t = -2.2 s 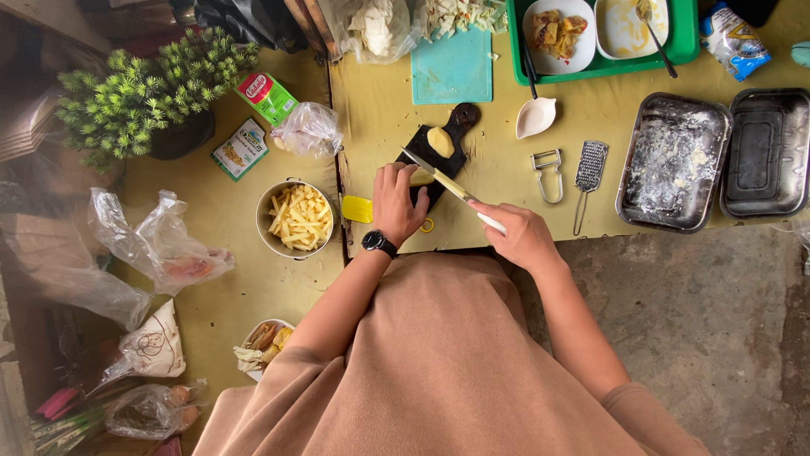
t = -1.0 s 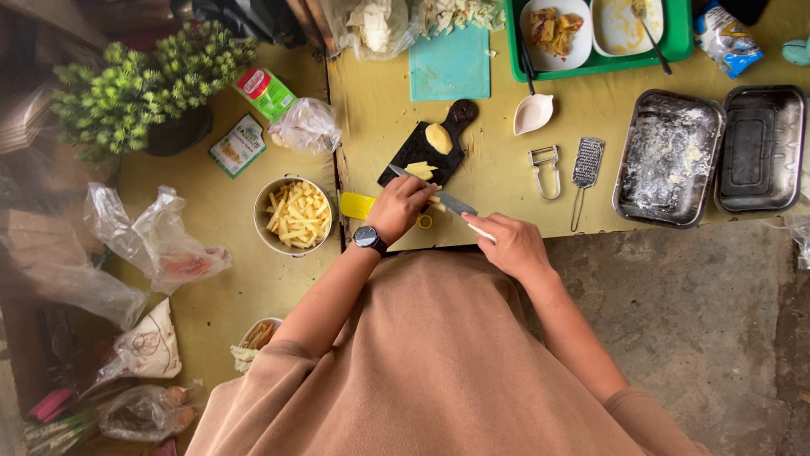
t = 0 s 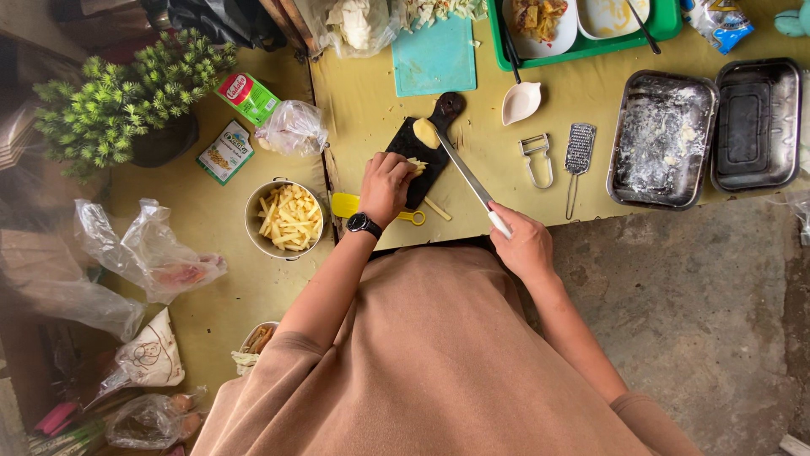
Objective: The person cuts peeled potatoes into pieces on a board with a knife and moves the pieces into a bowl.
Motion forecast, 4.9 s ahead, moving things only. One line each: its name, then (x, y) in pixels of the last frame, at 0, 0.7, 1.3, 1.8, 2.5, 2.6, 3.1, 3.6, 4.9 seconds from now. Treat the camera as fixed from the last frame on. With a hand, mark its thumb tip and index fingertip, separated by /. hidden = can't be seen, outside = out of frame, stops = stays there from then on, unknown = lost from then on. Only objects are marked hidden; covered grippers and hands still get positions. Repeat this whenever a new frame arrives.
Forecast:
white-handled knife: (472, 181) (477, 185) (453, 191) (448, 191) (442, 187) (440, 184) (427, 177) stops
single potato strip: (438, 209) (431, 194) hidden hidden hidden hidden hidden hidden hidden
left hand: (413, 173)/(413, 168) (412, 195)/(418, 185) (404, 172)/(408, 156) (404, 171)/(407, 162) (413, 171)/(416, 163) stops
right hand: (494, 227)/(492, 202) (495, 229)/(496, 206) (467, 234)/(468, 211) (462, 236)/(464, 215) (454, 232)/(456, 210) (452, 229)/(454, 201) (441, 228)/(442, 193) (435, 228)/(438, 193) (435, 232)/(439, 197)

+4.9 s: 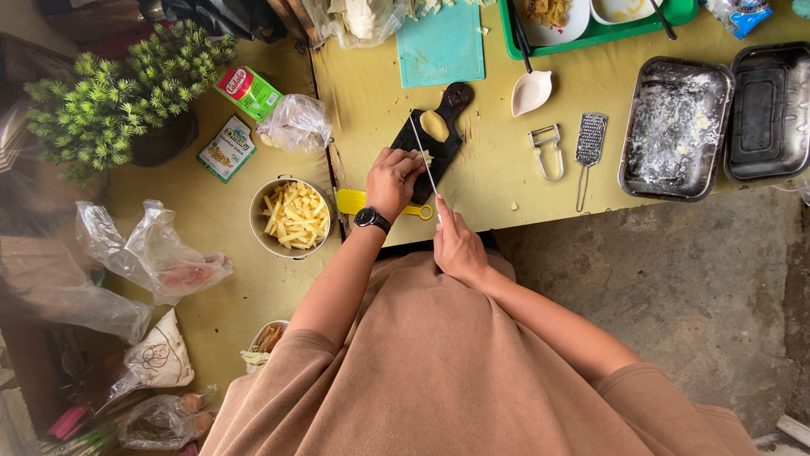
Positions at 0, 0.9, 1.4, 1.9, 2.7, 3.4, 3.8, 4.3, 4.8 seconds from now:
white-handled knife: (428, 171) (419, 153) (421, 167) (420, 164) (417, 158) (415, 164) (420, 163) (414, 167) (411, 166)
left hand: (422, 167)/(419, 163) (416, 167)/(415, 162) (413, 168)/(413, 162) (413, 171)/(414, 164) (405, 173)/(401, 161) (408, 171)/(410, 164) (408, 171)/(407, 166) (404, 172)/(401, 164) (405, 176)/(407, 169)
right hand: (440, 229)/(444, 194) (433, 206)/(431, 170) (436, 219)/(434, 186) (431, 219)/(432, 183) (434, 218)/(434, 183) (429, 223)/(430, 186) (431, 220)/(433, 187) (429, 221)/(428, 186) (425, 225)/(427, 189)

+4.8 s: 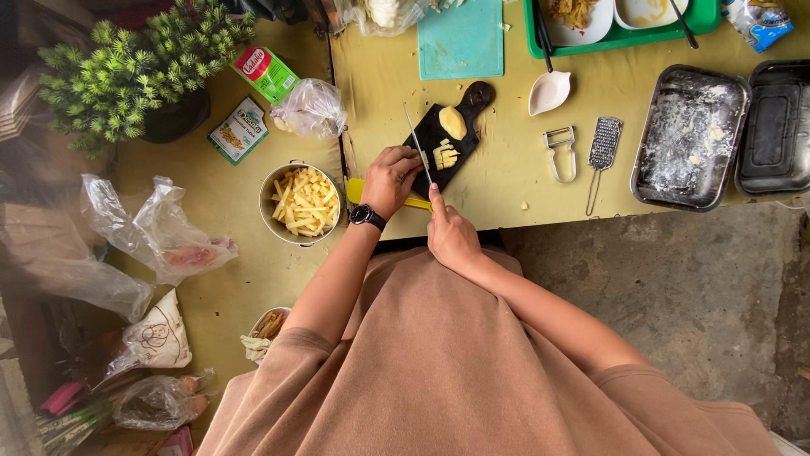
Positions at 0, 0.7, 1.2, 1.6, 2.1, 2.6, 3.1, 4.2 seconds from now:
white-handled knife: (423, 160) (432, 155) (419, 159) (420, 162) (424, 165) (489, 168) (497, 179) (452, 156)
bunch of cut potato strips: (442, 156) (441, 156) (439, 153) (440, 152) (437, 152) (443, 150) (457, 128) (457, 128)
peeled potato half: (452, 122) (452, 122) (452, 122) (452, 122) (452, 122) (452, 122) (460, 117) (411, 169)
left hand: (416, 169)/(419, 162) (416, 170)/(411, 155) (414, 169)/(413, 162) (413, 170)/(413, 163) (408, 167)/(410, 161) (419, 156)/(421, 144) (446, 128)/(457, 111) (412, 174)/(404, 163)
right hand: (433, 219)/(437, 183) (442, 212)/(446, 179) (432, 217)/(433, 183) (431, 219)/(434, 183) (435, 213)/(437, 181) (481, 203)/(488, 183) (504, 223)/(508, 209) (482, 180)/(482, 165)

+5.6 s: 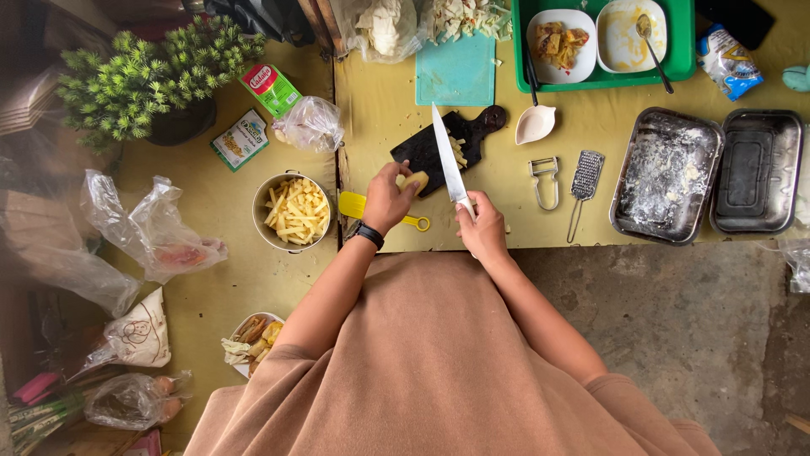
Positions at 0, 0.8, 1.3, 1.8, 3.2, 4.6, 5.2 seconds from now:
white-handled knife: (453, 168) (443, 176) (438, 171) (439, 170) (443, 193) (478, 195) (464, 198)
peeled potato half: (415, 182) (429, 165) (428, 168) (429, 167) (422, 179) (441, 178) (442, 180)
left hand: (415, 185)/(407, 175) (432, 172)/(427, 167) (432, 173)/(432, 165) (429, 172)/(430, 162) (428, 186)/(417, 178) (444, 194)/(429, 170) (444, 189)/(439, 170)
right hand: (459, 207)/(463, 198) (453, 225)/(456, 191) (444, 221)/(446, 189) (447, 222)/(450, 190) (456, 232)/(455, 204) (501, 234)/(495, 206) (490, 244)/(482, 215)

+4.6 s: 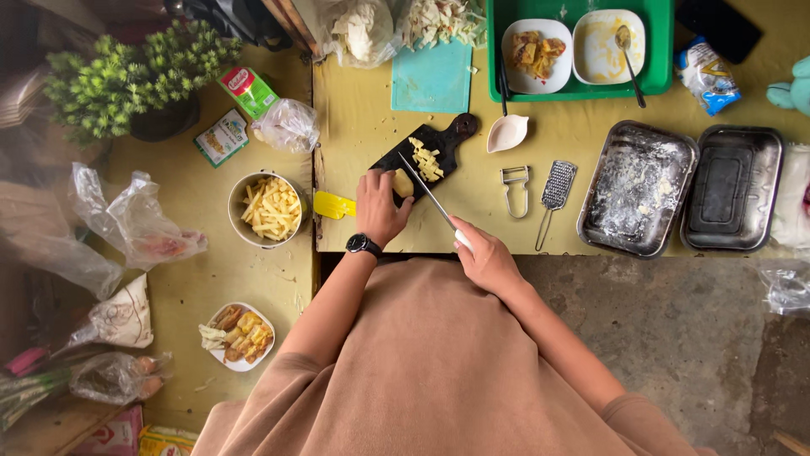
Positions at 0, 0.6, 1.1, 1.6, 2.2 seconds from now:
white-handled knife: (435, 201) (426, 204) (416, 189) (430, 185) (430, 190)
left hand: (407, 199)/(392, 174) (409, 193)/(404, 175) (413, 197)/(403, 177) (418, 207)/(407, 183) (408, 223)/(400, 196)
right hand: (457, 242)/(451, 213) (451, 251)/(442, 221) (442, 231)/(430, 207) (439, 214)/(438, 190) (464, 230)/(472, 217)

